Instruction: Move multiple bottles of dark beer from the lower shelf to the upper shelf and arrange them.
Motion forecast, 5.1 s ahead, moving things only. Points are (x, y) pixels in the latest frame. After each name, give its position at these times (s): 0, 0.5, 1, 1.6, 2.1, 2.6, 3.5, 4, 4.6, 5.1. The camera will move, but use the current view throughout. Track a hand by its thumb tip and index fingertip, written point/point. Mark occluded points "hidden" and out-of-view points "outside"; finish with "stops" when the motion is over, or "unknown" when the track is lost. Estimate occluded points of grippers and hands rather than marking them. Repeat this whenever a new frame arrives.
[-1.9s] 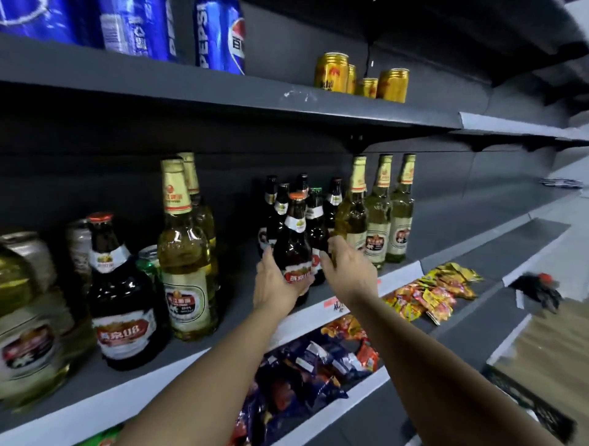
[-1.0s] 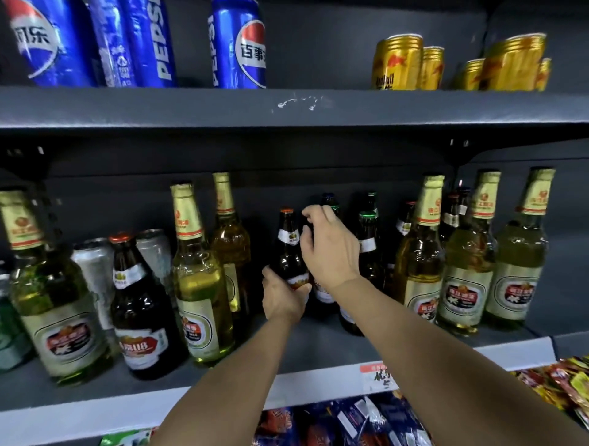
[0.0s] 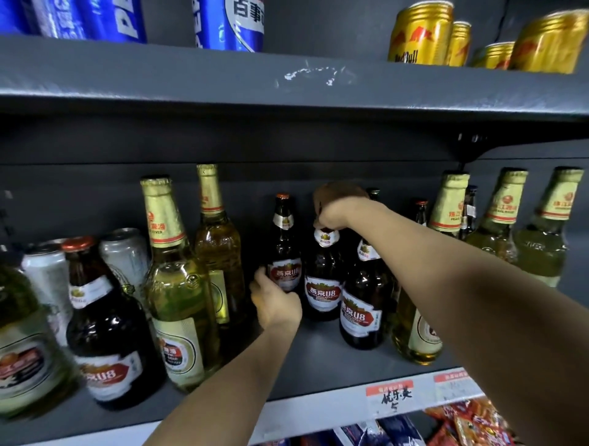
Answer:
dark beer bottle with red cap: (283, 253) (282, 221) stops
dark beer bottle with green cap: (324, 274) (298, 269) (290, 269) stops
dark beer bottle with green cap: (364, 294) (364, 294) (361, 290) (342, 271) stops
dark beer bottle with blue cap: (327, 239) (328, 256) (328, 232) stops
dark beer bottle with green cap: (374, 196) (374, 196) (374, 196) (374, 196) (367, 249) (369, 244) (373, 236) stops
light beer bottle with gold neck: (428, 290) (428, 290) (428, 290) (428, 290) (428, 290) (428, 290) (299, 293) (258, 294) (263, 297) (263, 297)
left hand: (286, 294)/(264, 266) (317, 294)/(277, 261) (308, 292)/(271, 268) (366, 300)/(333, 252) (348, 309)/(317, 262) (419, 297)/(383, 257) (323, 328)/(281, 296) (280, 343)/(228, 298) (350, 353)/(337, 322) (503, 309)/(433, 268)
right hand: (313, 222)/(320, 215) (299, 227)/(317, 211) (349, 239)/(361, 230) (318, 169)/(333, 171) (320, 203)/(332, 193) (375, 170)/(370, 162) (280, 229)/(306, 224) (232, 234)/(260, 227) (391, 230)/(418, 216) (530, 250)/(575, 232)

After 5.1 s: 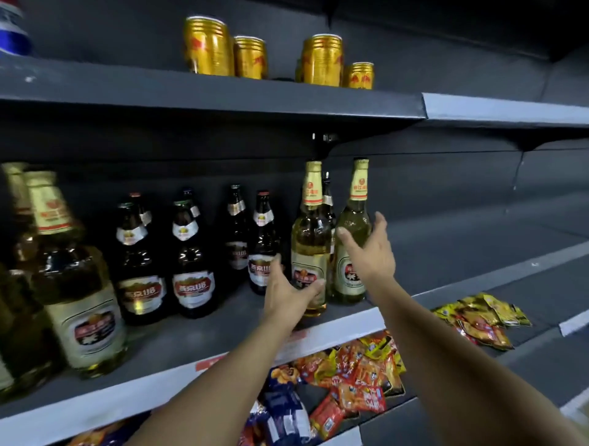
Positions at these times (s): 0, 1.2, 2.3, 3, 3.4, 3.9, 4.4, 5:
dark beer bottle with red cap: (264, 248) (264, 248) (263, 247) (263, 247) (264, 247) (264, 246) (246, 248) (247, 249)
dark beer bottle with red cap: (308, 227) (308, 227) (291, 232) (287, 229) (287, 229) (287, 229) (282, 230) (274, 231)
dark beer bottle with blue cap: (328, 207) (328, 207) (328, 207) (324, 226) (315, 225) (317, 220) stops
light beer bottle with gold neck: (311, 244) (387, 221) stops
light beer bottle with gold neck: (352, 237) (426, 219) stops
left hand: (323, 278)/(278, 251) (407, 248)/(373, 235) (282, 271)/(246, 257) (283, 272)/(246, 260) (283, 272)/(247, 260) (283, 271)/(247, 259) (266, 272)/(226, 264) (266, 274)/(227, 267)
right hand: (341, 227)/(379, 210) (412, 222)/(444, 204) (281, 238)/(299, 220) (311, 233)/(338, 212) (303, 234)/(327, 222) (305, 204)/(316, 198) (272, 213)/(289, 208) (314, 208)/(342, 201)

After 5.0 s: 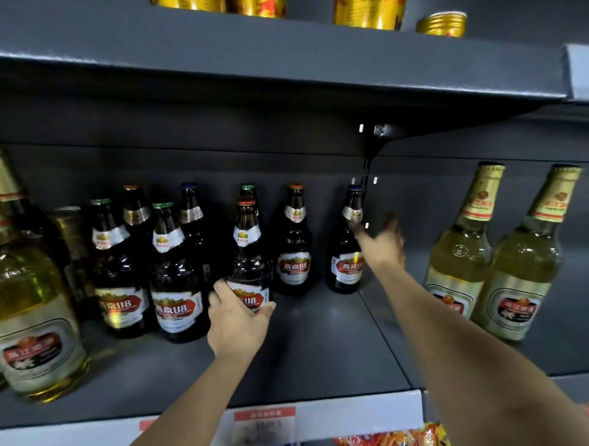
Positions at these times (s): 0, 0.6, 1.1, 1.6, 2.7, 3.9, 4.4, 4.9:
dark beer bottle with green cap: (117, 274) (117, 274) (117, 274) (117, 274) (117, 274) (117, 274) (125, 266) (222, 276)
dark beer bottle with green cap: (176, 279) (176, 279) (176, 279) (176, 279) (203, 269) (291, 270) stops
dark beer bottle with red cap: (248, 269) (249, 269) (340, 269) (345, 262) (342, 267) stops
dark beer bottle with blue cap: (348, 246) (337, 244) (336, 213) stops
left hand: (272, 302)/(226, 284) (275, 300)/(228, 284) (356, 302)/(311, 279) (352, 300)/(321, 275) (208, 288)/(178, 273) (200, 280)/(133, 256) (145, 289)/(89, 286) (234, 299)/(195, 280)
right hand: (350, 223)/(392, 218) (331, 250)/(360, 239) (332, 265)/(346, 258) (335, 273)/(351, 249) (183, 273)/(219, 257) (224, 271)/(232, 256) (100, 260)/(148, 241) (213, 219)/(243, 212)

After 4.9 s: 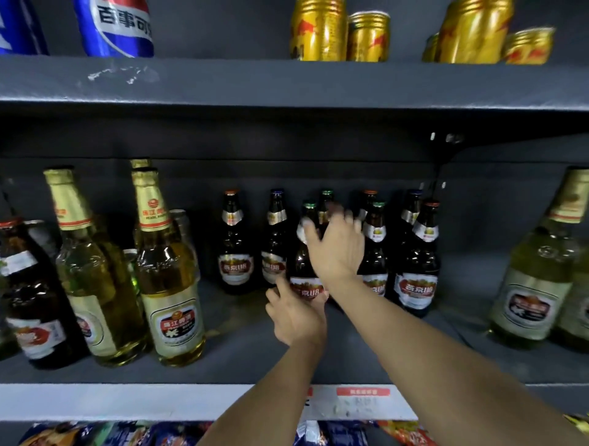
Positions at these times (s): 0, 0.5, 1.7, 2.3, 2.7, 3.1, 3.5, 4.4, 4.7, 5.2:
dark beer bottle with green cap: (306, 271) (311, 265) (323, 261) stops
dark beer bottle with green cap: (327, 202) (331, 237) hidden hidden hidden (321, 206) stops
dark beer bottle with red cap: (32, 303) (32, 303) (32, 303) (32, 303) (25, 287) outside (174, 280) (267, 264) stops
left hand: (318, 291)/(282, 274) (326, 293)/(284, 268) (297, 288)/(271, 279) (59, 308)/outside (56, 317)/(26, 297) outside (203, 341)/(157, 293) (289, 292)/(244, 263) (287, 295)/(248, 260) (277, 312)/(249, 281)
right hand: (305, 220)/(327, 214) (331, 191)/(331, 190) (292, 188)/(295, 175) outside outside/(38, 247) outside (103, 262)/(177, 220) (252, 237)/(275, 231) (256, 237)/(277, 229) (268, 251)/(284, 229)

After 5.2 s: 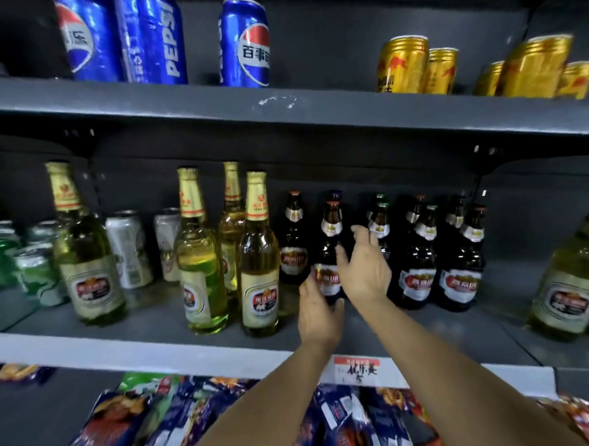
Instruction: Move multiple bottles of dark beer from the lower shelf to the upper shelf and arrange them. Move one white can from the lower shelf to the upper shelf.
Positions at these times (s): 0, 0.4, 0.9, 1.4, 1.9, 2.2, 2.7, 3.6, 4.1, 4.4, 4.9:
light beer bottle with gold neck: (86, 256) (86, 256) (85, 253) (116, 242) (139, 248) (137, 247) (135, 242) stops
tall white beer can: (129, 250) (129, 250) (129, 250) (129, 250) (124, 244) (142, 249) (85, 256) outside outside outside outside
left hand: (341, 297)/(314, 270) (209, 295)/(194, 277) (87, 282)/(61, 255) (125, 279)/(108, 245) (104, 238)/(101, 223) (148, 230)/(127, 218) (88, 224)/(62, 214) outside outside outside outside
right hand: (339, 243)/(352, 225) (173, 253)/(173, 233) (44, 233)/(109, 204) (83, 234)/(120, 208) (119, 231)/(157, 212) (119, 232)/(155, 212) (59, 266)/(92, 229) outside outside outside outside

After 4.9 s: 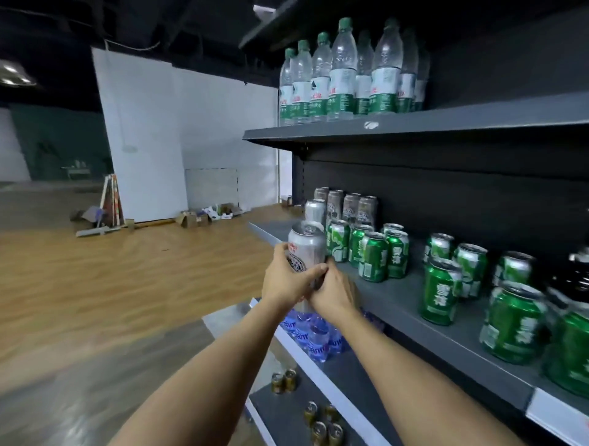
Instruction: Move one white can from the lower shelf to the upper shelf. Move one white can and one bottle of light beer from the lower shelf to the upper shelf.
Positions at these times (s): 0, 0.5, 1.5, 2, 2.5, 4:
tall white beer can: (306, 262) (268, 218) (285, 204) (275, 208) hidden hidden
left hand: (329, 266)/(299, 251) (280, 228)/(272, 219) (297, 219)/(296, 212) (306, 248)/(308, 247) outside unknown
right hand: (305, 285)/(318, 269) (272, 234)/(282, 229) (292, 223)/(303, 219) (308, 274)/(325, 271) outside unknown

